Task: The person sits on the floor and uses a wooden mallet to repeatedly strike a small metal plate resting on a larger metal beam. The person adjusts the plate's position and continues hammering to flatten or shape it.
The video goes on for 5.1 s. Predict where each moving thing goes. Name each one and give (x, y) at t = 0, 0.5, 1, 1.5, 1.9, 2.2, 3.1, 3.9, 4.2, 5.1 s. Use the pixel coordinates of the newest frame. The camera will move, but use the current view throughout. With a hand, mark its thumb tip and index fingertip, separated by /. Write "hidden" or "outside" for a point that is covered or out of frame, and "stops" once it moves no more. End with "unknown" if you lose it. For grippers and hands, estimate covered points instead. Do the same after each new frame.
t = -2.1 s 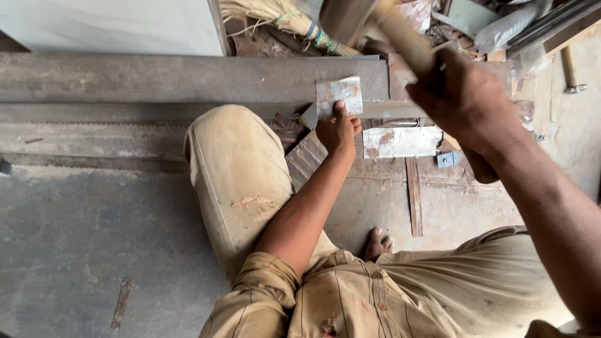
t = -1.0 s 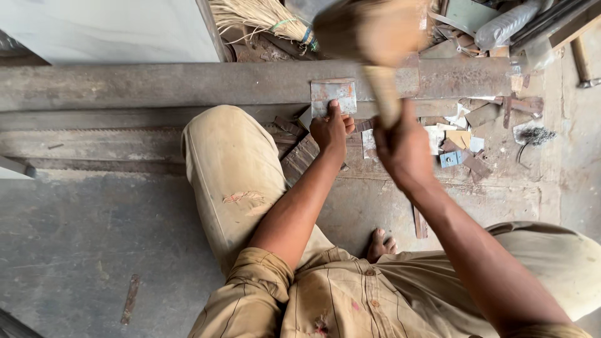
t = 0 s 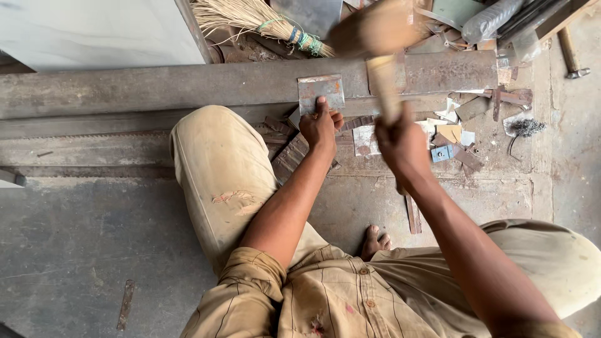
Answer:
wooden mallet: (381, 66) (341, 76) (360, 77) (377, 79) (370, 73) (371, 58) (386, 46) (367, 48) (383, 63) (381, 75)
small square metal plate: (321, 94) (318, 93) (311, 94) (311, 84) (312, 75) (316, 76) (330, 83) stops
left hand: (321, 95)/(330, 110) (322, 92)/(330, 108) (320, 92)/(320, 95) (299, 95)/(310, 85) (314, 95)/(319, 83) (330, 95)/(334, 85) (336, 102)/(339, 88) (333, 103)/(339, 88) (333, 108)/(339, 89) (331, 82)/(328, 57)
right hand: (379, 126)/(392, 119) (354, 125)/(369, 113) (365, 127)/(370, 129) (365, 118)/(372, 120) (360, 118)/(368, 113) (364, 116)/(379, 125) (377, 107)/(385, 103) (370, 108)/(382, 107) (377, 106)/(383, 109) (376, 112)/(379, 121)

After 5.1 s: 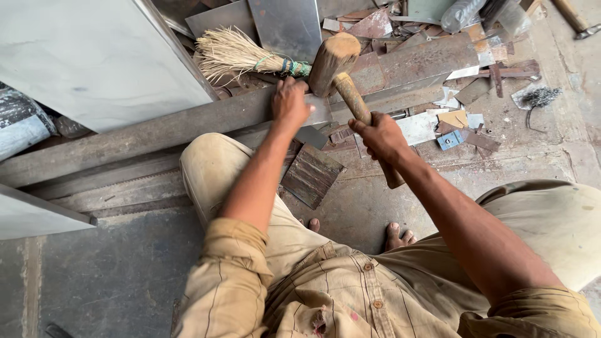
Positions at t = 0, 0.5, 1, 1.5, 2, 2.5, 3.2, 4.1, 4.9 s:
wooden mallet: (347, 91) (423, 83) (430, 86) (399, 103) (404, 105) (375, 139) (363, 173) (357, 178) (371, 164)
right hand: (351, 123)/(359, 131) (404, 132)/(415, 140) (425, 121)/(435, 112) (392, 127)/(397, 118) (397, 122)/(402, 105) (389, 149)/(395, 141) (372, 175)/(371, 167) (369, 172)/(369, 168) (384, 161)/(383, 155)

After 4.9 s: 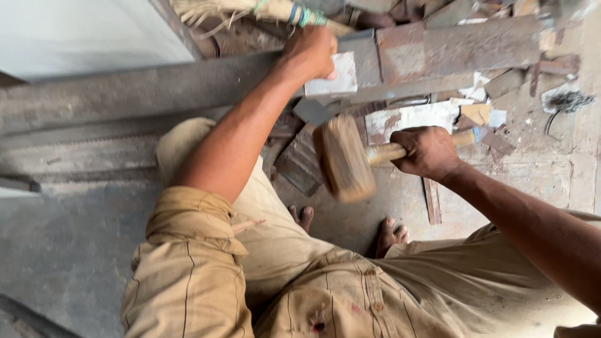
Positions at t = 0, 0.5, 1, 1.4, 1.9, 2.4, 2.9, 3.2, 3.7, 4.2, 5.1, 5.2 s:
wooden mallet: (379, 154) (379, 167) (365, 131) (357, 149) (382, 185) (383, 177) (359, 166) (361, 176) (390, 140) (373, 182) (410, 142) (482, 94)
left hand: (332, 76)/(330, 57) (332, 76)/(329, 59) (331, 76)/(327, 62) (330, 73)/(327, 63) (330, 72)/(328, 63) (329, 67)/(330, 60) (329, 67)/(331, 62) (335, 69)/(334, 54) (331, 73)/(328, 57) (328, 75)/(323, 57) (335, 94)/(332, 76) (318, 97)/(310, 98)
right hand: (395, 153)/(395, 145) (391, 162)/(391, 148) (383, 138)/(386, 136) (372, 140)/(375, 143) (392, 190)/(405, 184) (397, 172)/(407, 170) (371, 162)/(387, 169) (368, 181)/(382, 177) (403, 159)/(396, 147) (380, 207)/(395, 189) (449, 165)/(456, 160) (504, 155)/(520, 140)

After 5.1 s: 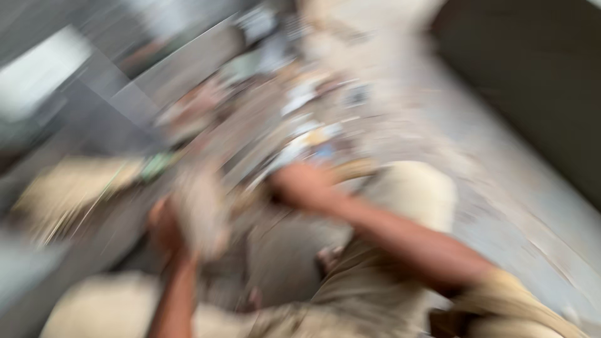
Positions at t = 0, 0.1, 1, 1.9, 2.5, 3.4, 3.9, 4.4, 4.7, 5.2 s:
wooden mallet: (242, 199) (240, 148) (164, 135) (128, 128) (147, 182) (166, 166) (155, 187) (204, 164) (205, 170) (191, 181)
small square metal plate: hidden hidden (181, 190) (180, 192) (180, 193) (177, 194) (175, 196) (177, 193) (150, 216) (165, 207)
left hand: (188, 203)/(177, 194) (184, 212)/(181, 216) (184, 193)/(209, 199) (181, 194)/(207, 198) (179, 194)/(208, 199) (177, 194)/(201, 201) (176, 195)/(200, 200) (179, 194)/(198, 197) (167, 220)/(136, 209) (171, 202)/(173, 207)
right hand: (280, 193)/(283, 186) (285, 168)/(287, 153) (211, 164)/(213, 149) (144, 161)/(157, 143) (185, 195)/(190, 179) (196, 198)/(204, 181) (193, 208)/(198, 191) (233, 193)/(242, 181) (225, 200)/(238, 195) (217, 209)/(232, 207)

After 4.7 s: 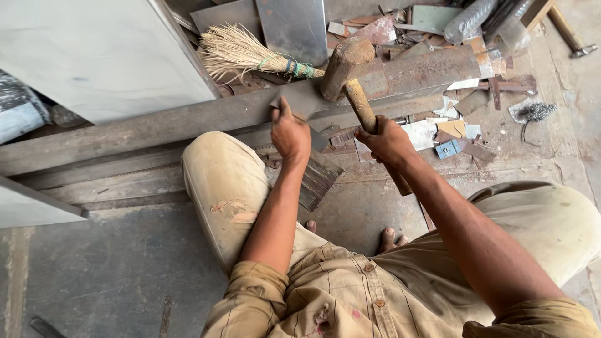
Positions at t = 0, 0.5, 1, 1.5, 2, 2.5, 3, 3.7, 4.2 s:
wooden mallet: (357, 97) (344, 100) (373, 55) (345, 59) (318, 89) (330, 78) (336, 83) (380, 98) (453, 174)
small square metal plate: (286, 108) (301, 109) (305, 108) (310, 108) (308, 108) (311, 109) (309, 108) (300, 111) (343, 75)
left hand: (296, 120)/(281, 96) (308, 107)/(305, 113) (311, 110)/(320, 112) (316, 112)/(325, 115) (317, 110)/(326, 114) (318, 113)/(327, 115) (317, 111)/(322, 110) (312, 116)/(307, 114) (351, 91)/(342, 85)
right hand: (356, 134)/(366, 136) (351, 136)/(358, 143) (355, 120)/(363, 113) (340, 116)/(351, 109) (329, 133)/(346, 124) (341, 127)/(357, 121) (352, 131)/(366, 126) (360, 136)/(362, 144) (424, 166)/(419, 176)

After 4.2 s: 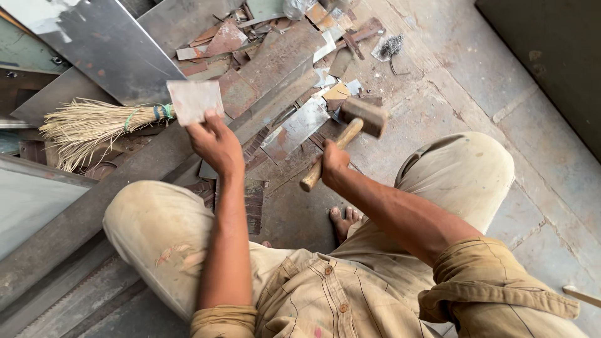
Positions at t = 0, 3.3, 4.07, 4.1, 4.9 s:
wooden mallet: (349, 133) (255, 150) stops
small square metal plate: (195, 101) (170, 138) stops
rusty ribbed metal sheet: (246, 205) (295, 145) (285, 129) (285, 130) (299, 132)
left hand: (209, 113)/(200, 110) (257, 120)/(262, 139) (228, 107)/(239, 124) (228, 108)/(238, 126) (235, 111)/(248, 128)
right hand: (324, 139)/(326, 149) (310, 96)/(313, 105) (293, 94)/(294, 104) (294, 91)/(295, 100) (306, 71)/(300, 82)

